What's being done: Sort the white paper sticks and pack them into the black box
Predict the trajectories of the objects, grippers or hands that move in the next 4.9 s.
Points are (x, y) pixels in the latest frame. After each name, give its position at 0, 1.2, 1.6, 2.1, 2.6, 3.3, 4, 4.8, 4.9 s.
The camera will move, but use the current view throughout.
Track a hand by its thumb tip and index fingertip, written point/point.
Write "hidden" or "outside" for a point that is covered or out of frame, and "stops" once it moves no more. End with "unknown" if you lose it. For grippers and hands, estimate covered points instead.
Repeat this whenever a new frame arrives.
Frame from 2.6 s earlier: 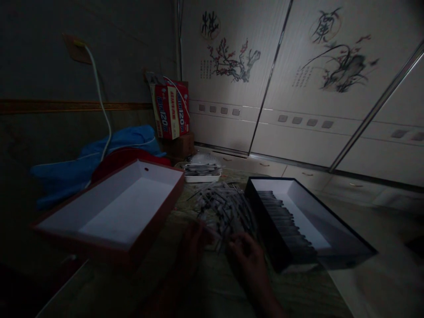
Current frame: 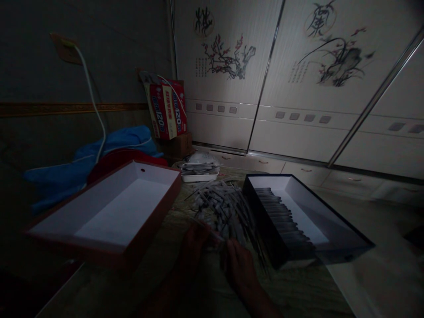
white paper stick: (213, 233) (212, 231) (212, 231) (213, 233) (214, 233) (211, 232) (205, 229) (225, 233) (225, 233)
left hand: (211, 225)/(210, 230) (211, 226)/(210, 230) (212, 226)/(211, 231) (211, 228)/(211, 231) (211, 228)/(211, 231) (209, 225)/(211, 229) (201, 224)/(205, 220) (211, 239)/(219, 233) (211, 240)/(219, 234)
right hand: (229, 242)/(226, 257) (231, 242)/(224, 252) (226, 250)/(224, 250) (230, 242)/(225, 259) (230, 238)/(226, 263) (238, 232)/(233, 246) unknown

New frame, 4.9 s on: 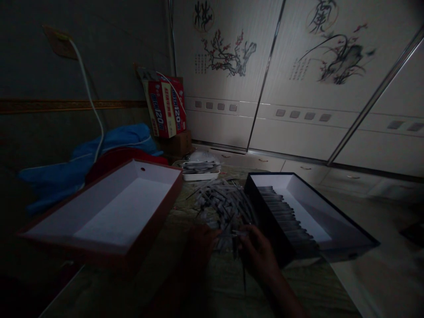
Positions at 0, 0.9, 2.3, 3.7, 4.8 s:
white paper stick: (229, 232) (228, 239) (287, 217) hidden hidden
left hand: (215, 240)/(223, 233) (216, 242)/(221, 242) (211, 229)/(210, 216) (204, 225)/(204, 216) (189, 221)/(190, 216)
right hand: (242, 236)/(239, 232) (237, 242)/(233, 243) (284, 217)/(278, 215) unknown

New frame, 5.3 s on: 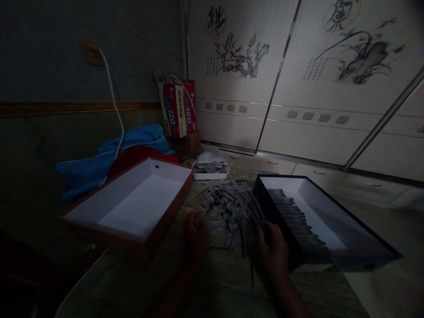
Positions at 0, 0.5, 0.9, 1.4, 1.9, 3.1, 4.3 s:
left hand: (201, 219)/(200, 212) (210, 226)/(214, 221) (210, 230)/(215, 223) (212, 230)/(215, 224) (208, 222)/(210, 221) (204, 222)/(211, 217) (212, 217)/(214, 219)
right hand: (258, 228)/(258, 226) (269, 227)/(265, 222) (266, 227)/(263, 219) (256, 229)/(251, 223) (257, 230)/(255, 220) (252, 234)/(247, 229) (246, 236)/(245, 221)

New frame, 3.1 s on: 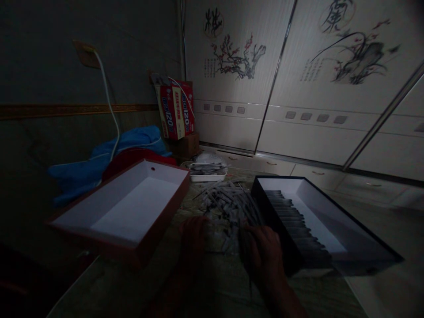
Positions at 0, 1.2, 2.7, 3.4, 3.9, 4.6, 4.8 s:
white paper stick: hidden (215, 222) (220, 230) (223, 232) stops
left hand: (201, 226)/(208, 221) (208, 221)/(210, 222) (212, 223)/(213, 226) (218, 227)/(220, 229) stops
right hand: (249, 238)/(245, 233) (244, 240)/(242, 225) (236, 240)/(233, 236) (238, 242)/(237, 239) (238, 242)/(237, 238) (237, 242)/(234, 245) (238, 243)/(235, 251)

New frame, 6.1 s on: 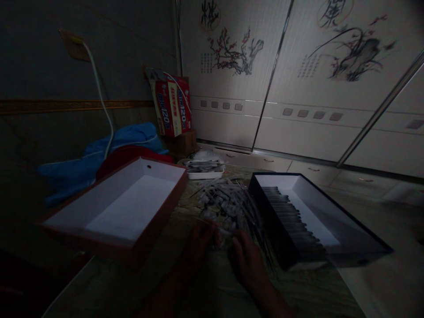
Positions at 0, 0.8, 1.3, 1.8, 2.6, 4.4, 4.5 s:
white paper stick: (220, 231) (220, 230) (222, 232) (232, 236) (218, 237) (224, 231) (251, 213)
left hand: (217, 224)/(217, 227) (218, 225)/(218, 229) (220, 229)/(222, 230) (225, 250)/(230, 245) (202, 216)/(201, 210) (209, 218)/(211, 211) (205, 217)/(207, 212)
right hand: (235, 240)/(231, 243) (235, 240)/(231, 245) (237, 238)/(231, 240) (247, 232)/(242, 228) (228, 254)/(224, 247) (237, 234)/(232, 244) (267, 217)/(256, 221)

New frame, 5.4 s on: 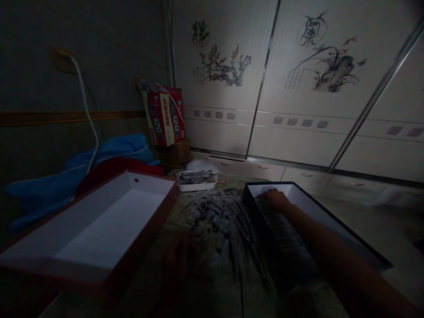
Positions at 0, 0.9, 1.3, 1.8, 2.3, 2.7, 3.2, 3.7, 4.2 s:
white paper stick: hidden hidden hidden (222, 259) (222, 258) (192, 248) (184, 246) (190, 246) (196, 246)
left hand: (189, 235)/(193, 236) (216, 266)/(213, 283) (217, 264)/(221, 262) (214, 265)/(216, 251) (216, 263)/(219, 260) (194, 241)/(194, 246) (179, 237)/(182, 245) unknown

